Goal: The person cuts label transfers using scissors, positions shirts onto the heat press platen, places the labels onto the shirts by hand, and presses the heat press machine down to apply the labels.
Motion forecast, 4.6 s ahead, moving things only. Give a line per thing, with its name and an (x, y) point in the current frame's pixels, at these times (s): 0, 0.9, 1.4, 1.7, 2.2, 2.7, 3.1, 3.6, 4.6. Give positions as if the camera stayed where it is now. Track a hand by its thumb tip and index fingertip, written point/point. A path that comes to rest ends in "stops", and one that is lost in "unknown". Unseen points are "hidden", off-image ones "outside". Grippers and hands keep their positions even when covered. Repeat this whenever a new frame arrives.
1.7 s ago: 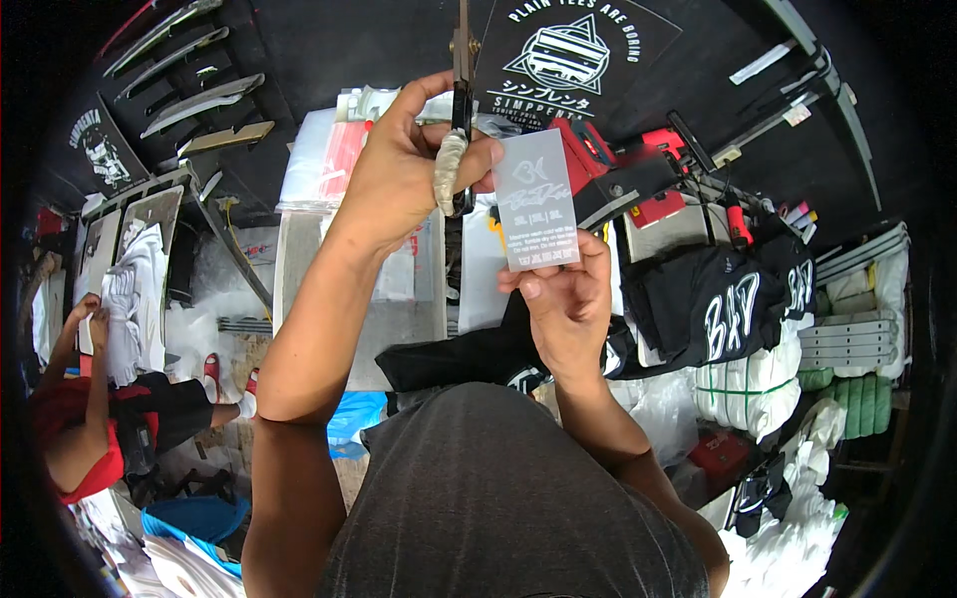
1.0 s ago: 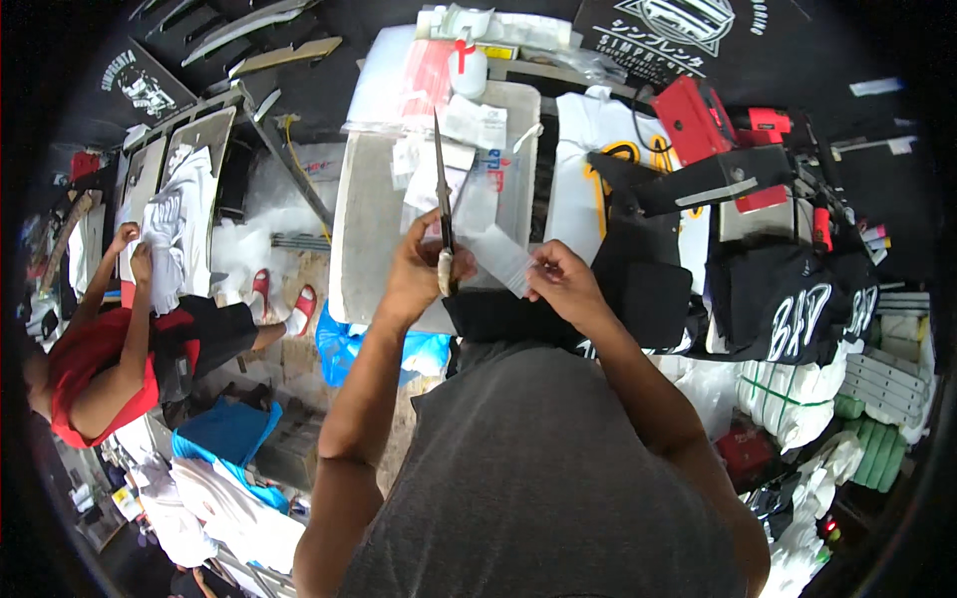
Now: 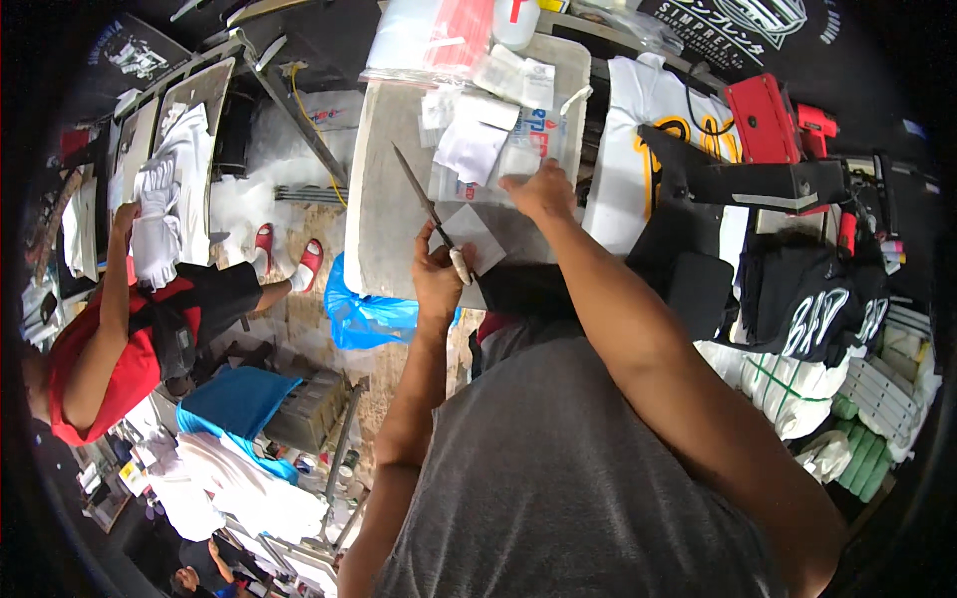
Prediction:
large scissors with wrapped handle: (435, 221) (475, 160) (441, 183) (435, 198) (429, 188) (509, 169) (499, 151) (501, 162) (501, 162)
translucent label transfer: (473, 239) (515, 186) (536, 184) (530, 190) (544, 166) (598, 179) (650, 199) (662, 243) (688, 276)
left hand: (473, 244)/(436, 218) (498, 190)/(469, 156) (469, 210)/(436, 179) (464, 224)/(428, 194) (466, 217)/(426, 185) (481, 220)/(477, 174) (464, 179)/(466, 158) (533, 204)/(536, 191) (678, 277)/(686, 258)
right hand: (505, 177)/(554, 164) (563, 179)/(570, 179) (535, 178)/(541, 170) (541, 174)/(550, 163) (555, 155)/(558, 153) (620, 166)/(627, 158) (681, 187)/(692, 179) (687, 244)/(700, 232) (692, 289)/(706, 271)

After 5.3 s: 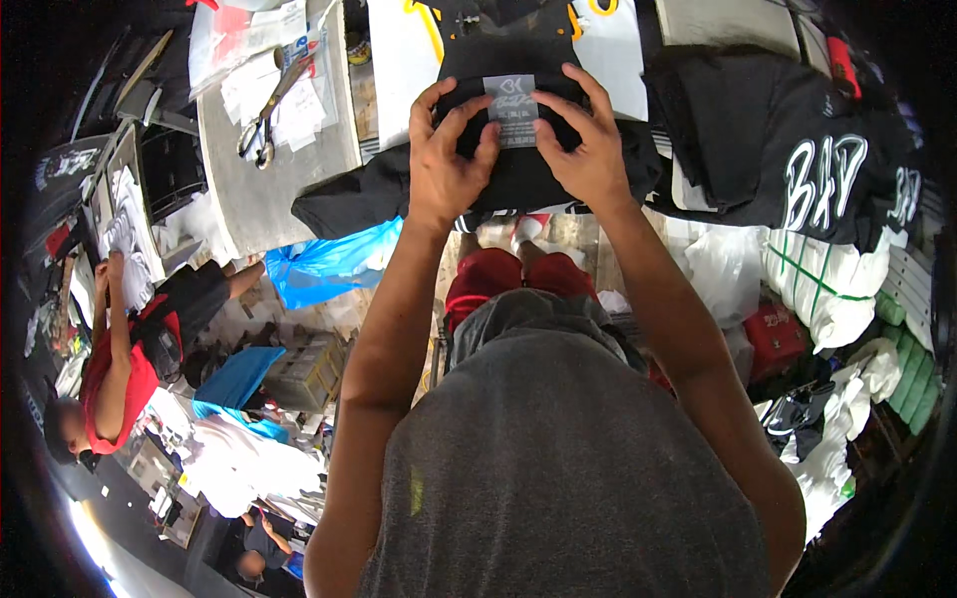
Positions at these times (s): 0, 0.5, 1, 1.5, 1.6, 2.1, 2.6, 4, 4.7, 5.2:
red heat press head with handle: hidden hidden hidden hidden hidden hidden outside (532, 93) stops
left hand: (491, 125)/(488, 98) (481, 123)/(485, 98) (475, 120)/(484, 96) (485, 122)/(485, 95) (485, 122)/(485, 95) (480, 121)/(484, 94) (373, 196)/(370, 175) (381, 348)/(376, 338) (383, 403)/(390, 401) (383, 404)/(389, 404)

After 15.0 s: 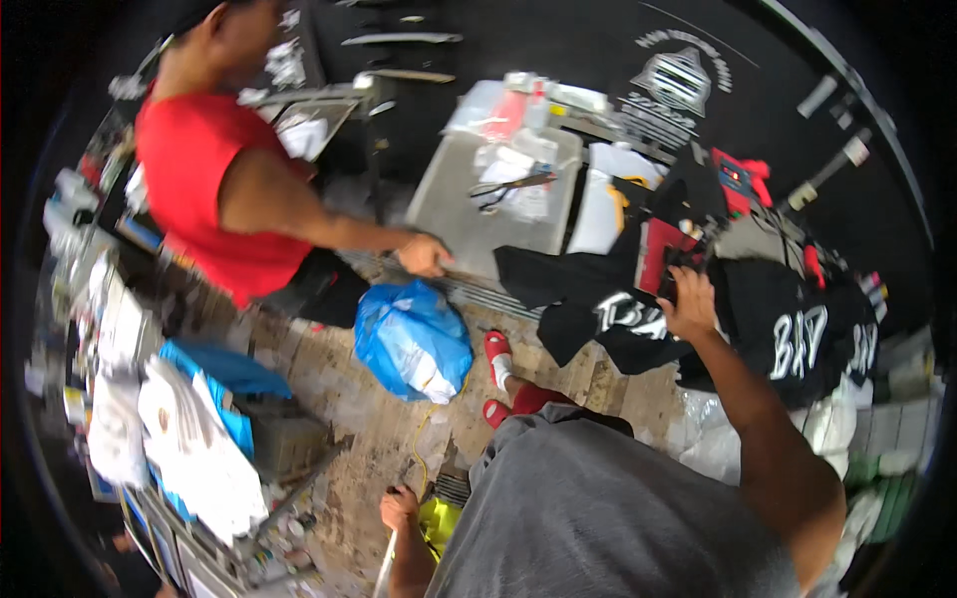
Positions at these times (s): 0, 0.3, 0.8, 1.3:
red heat press head with handle: (668, 259) (668, 259) (675, 253) (696, 248)
left hand: (399, 484)/(397, 492) (395, 484)/(394, 493) (391, 485)/(389, 487) (501, 272)/(499, 252)
right hand: (661, 297)/(671, 262) (654, 290)/(666, 265) (762, 230)/(748, 189) (721, 140)/(722, 119)

